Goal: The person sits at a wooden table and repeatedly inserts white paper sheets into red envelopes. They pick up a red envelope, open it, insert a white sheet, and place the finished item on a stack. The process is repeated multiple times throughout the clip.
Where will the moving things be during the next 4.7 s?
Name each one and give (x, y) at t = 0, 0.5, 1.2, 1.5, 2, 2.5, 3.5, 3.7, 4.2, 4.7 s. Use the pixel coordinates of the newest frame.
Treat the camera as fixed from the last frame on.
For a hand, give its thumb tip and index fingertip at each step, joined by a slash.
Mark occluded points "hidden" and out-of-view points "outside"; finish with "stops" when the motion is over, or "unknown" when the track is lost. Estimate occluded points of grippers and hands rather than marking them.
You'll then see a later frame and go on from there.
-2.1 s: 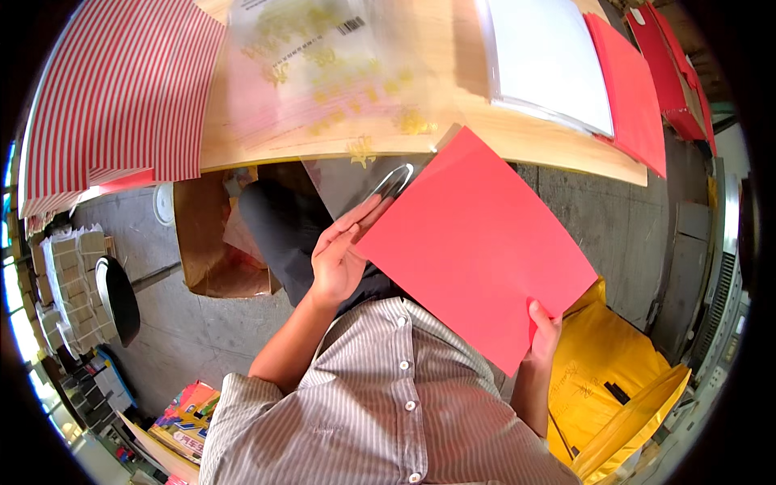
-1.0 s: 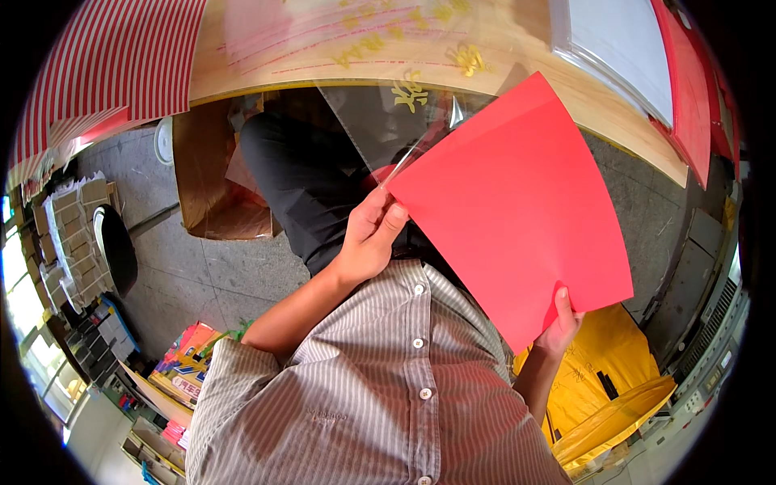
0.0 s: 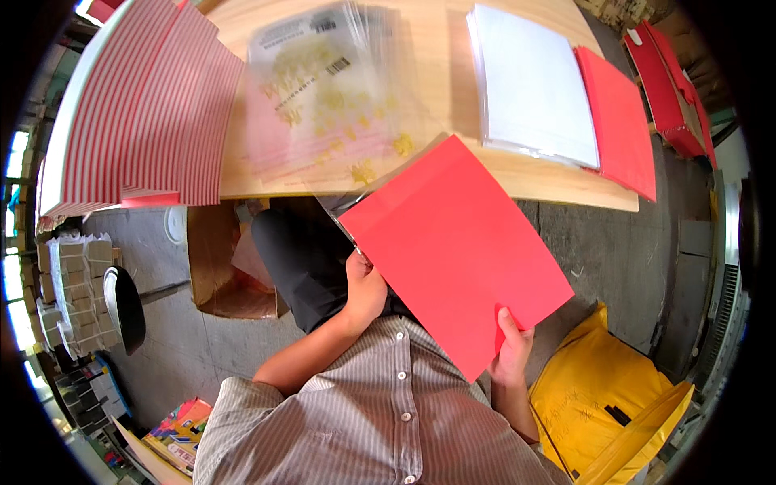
red paper sheaf: (458, 252) (425, 207) (439, 226) (437, 223) (436, 221) (436, 220) (415, 244) (426, 247) stops
clear plastic sleeve with gold print: (339, 139) (329, 110) (328, 109) (322, 116) (325, 113) (325, 107) (321, 126) (331, 129) (347, 130) (351, 130)
left hand: (387, 250)/(391, 241) (372, 190)/(383, 184) (336, 211)/(367, 194) (325, 201)/(352, 194) (332, 207)/(351, 200) (353, 206)/(357, 195) (402, 204)/(409, 193) (416, 214)/(423, 203) (426, 223)/(434, 210) (431, 222)/(440, 211)
right hand: (505, 310)/(510, 290) (467, 266)/(472, 246) (482, 279)/(483, 261) (482, 277)/(483, 255) (481, 274)/(482, 255) (480, 274)/(481, 253) (464, 307)/(466, 281) (469, 314)/(472, 288) (469, 313)/(472, 290) (475, 312)/(477, 285)

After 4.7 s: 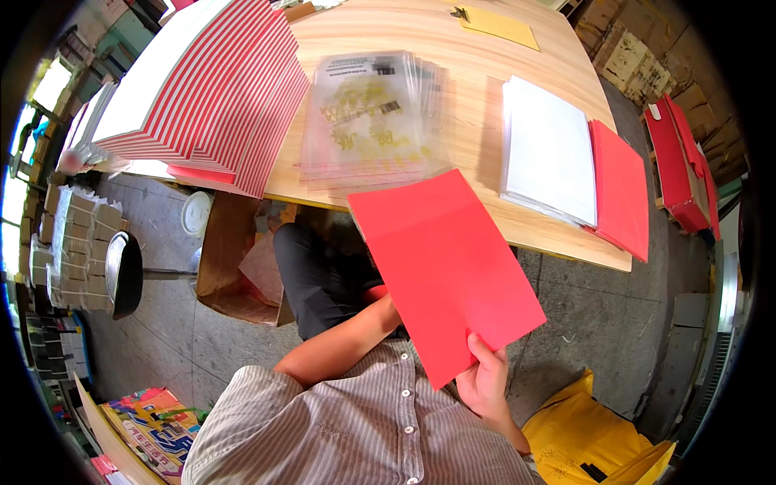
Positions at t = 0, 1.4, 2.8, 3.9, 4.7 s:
red paper sheaf: (446, 274) (440, 237) (439, 166) (424, 152) (421, 158)
clear plastic sleeve with gold print: (394, 166) (425, 190) (441, 171) (423, 157) (416, 164)
left hand: (447, 258)/(455, 250) (430, 280)/(441, 268) (435, 257)/(445, 247) (410, 230)/(420, 230) (378, 241)/(349, 214)
right hand: (475, 337)/(479, 314) (467, 302)/(467, 289) (459, 230)/(463, 211) (444, 211)/(436, 206) (432, 239)/(421, 240)

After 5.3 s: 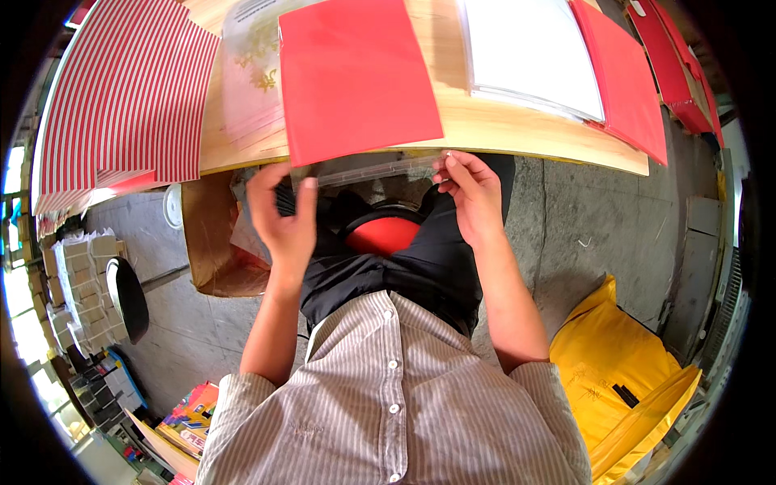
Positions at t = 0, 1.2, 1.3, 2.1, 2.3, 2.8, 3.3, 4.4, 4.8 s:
clear plastic sleeve with gold print: (359, 87) (358, 83) (357, 84) (366, 81) (366, 81) (366, 81) (356, 76) (356, 71) (353, 70)
left hand: (312, 180)/(296, 166) (431, 166)/(441, 162) (431, 167)/(441, 163) (226, 261)/(226, 260) (235, 256)/(229, 249) (267, 219)/(237, 188) (308, 170)/(306, 163) (306, 143)/(300, 143) (295, 147)/(283, 128)
right hand: (452, 160)/(444, 155) (451, 150)/(444, 152) (451, 150)/(443, 153) (479, 142)/(472, 145) (480, 143)/(473, 148) (494, 153)/(490, 154) (435, 148)/(429, 136) (435, 115)/(443, 114) (459, 113)/(466, 97)

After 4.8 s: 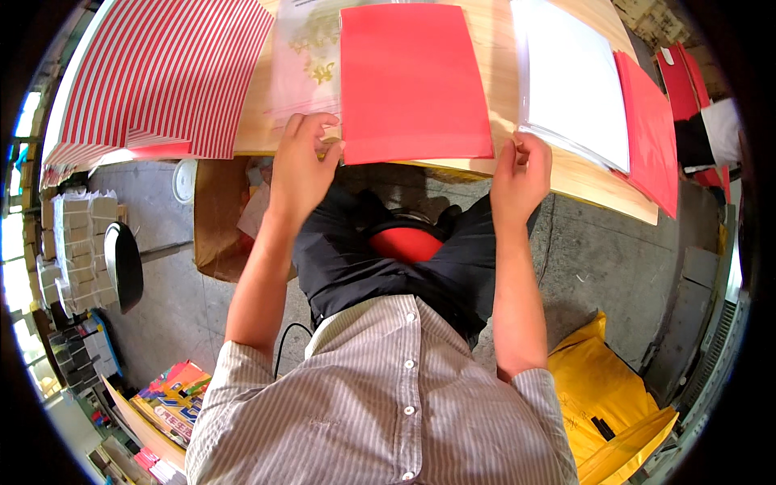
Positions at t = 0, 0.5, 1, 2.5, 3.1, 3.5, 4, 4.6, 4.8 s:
red paper sheaf: (412, 80) (412, 77) (414, 79) (669, 153) (655, 141) (654, 136) stops
clear plastic sleeve with gold print: (412, 82) (412, 79) (413, 81) (669, 153) (655, 141) (654, 136) stops
clear plastic sleeve with gold print: (315, 51) (315, 51) (315, 51) (315, 51) (315, 51) (315, 51) (315, 51) (315, 51) (350, 48)
left hand: (341, 146)/(332, 125) (380, 180)/(385, 140) (363, 176)/(368, 142) (362, 123)/(354, 91) (360, 126)/(356, 97) (363, 128)/(357, 98) (372, 130)/(364, 98) (384, 120)/(376, 87) (382, 124)/(382, 98)
right hand: (503, 144)/(512, 131) (478, 164)/(479, 145) (493, 170)/(492, 144) (670, 205)/(670, 201) (673, 203)/(661, 199) (671, 202)/(657, 208) (584, 171)/(580, 200) (419, 148)/(424, 115) (439, 125)/(448, 99)

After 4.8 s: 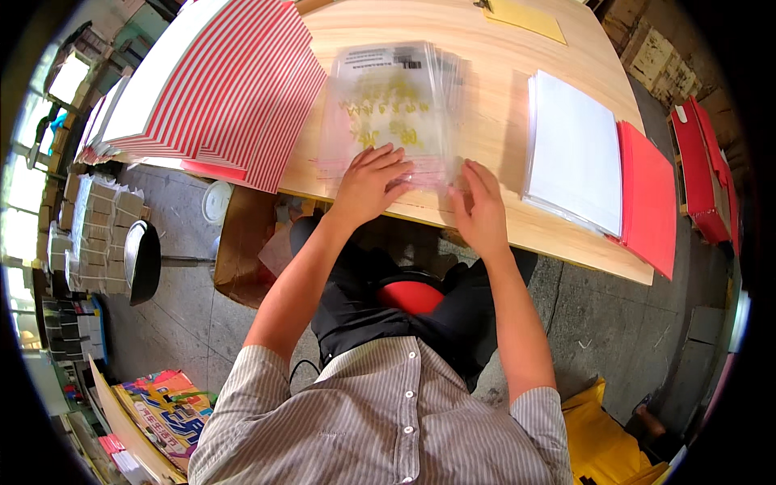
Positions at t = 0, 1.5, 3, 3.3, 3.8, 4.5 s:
clear plastic sleeve with gold print: (388, 115) (420, 151) (416, 149) (394, 113) (405, 129) (416, 149)
left hand: (407, 186)/(410, 164) (403, 232)/(409, 223) (360, 208)/(367, 211) (339, 165)/(340, 172) (334, 162)/(339, 166) (360, 142)/(359, 119)
right hand: (454, 192)/(463, 171) (486, 221)/(491, 220) (488, 220)/(489, 206) (466, 174)/(463, 166) (481, 192)/(475, 188) (490, 219)/(484, 216)

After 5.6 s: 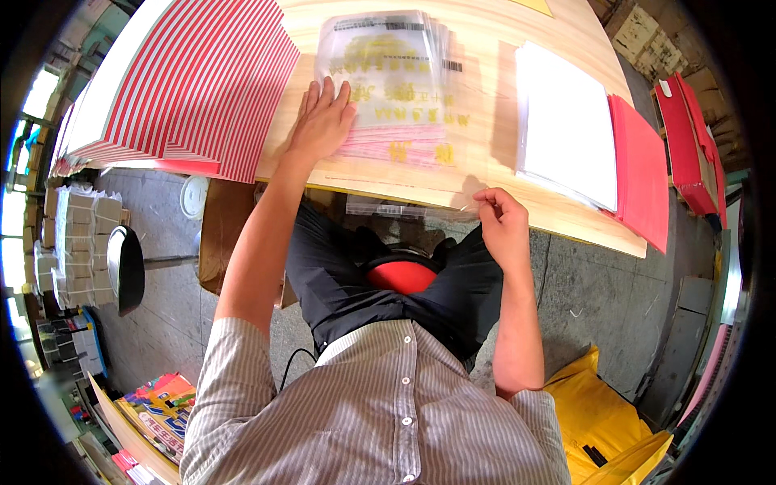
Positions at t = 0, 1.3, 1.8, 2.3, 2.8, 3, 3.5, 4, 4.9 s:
white paper sheaf: (107, 75) (127, 77) (137, 82) (141, 54) (145, 30) (145, 24) (138, 17) hidden (382, 159)
left hand: (353, 106)/(344, 84) (106, 137)/(104, 96) (105, 129)/(107, 97) (86, 113)/(82, 71) (106, 106)/(111, 76) (97, 120)/(107, 82) (71, 119)/(80, 71) unknown
right hand: (483, 205)/(477, 199) (498, 248)/(498, 247) (500, 248)/(500, 246) (500, 248)/(500, 245) (497, 251)/(496, 247) (495, 252)/(494, 248) (536, 379)/(549, 355) outside (580, 396)/(632, 345)

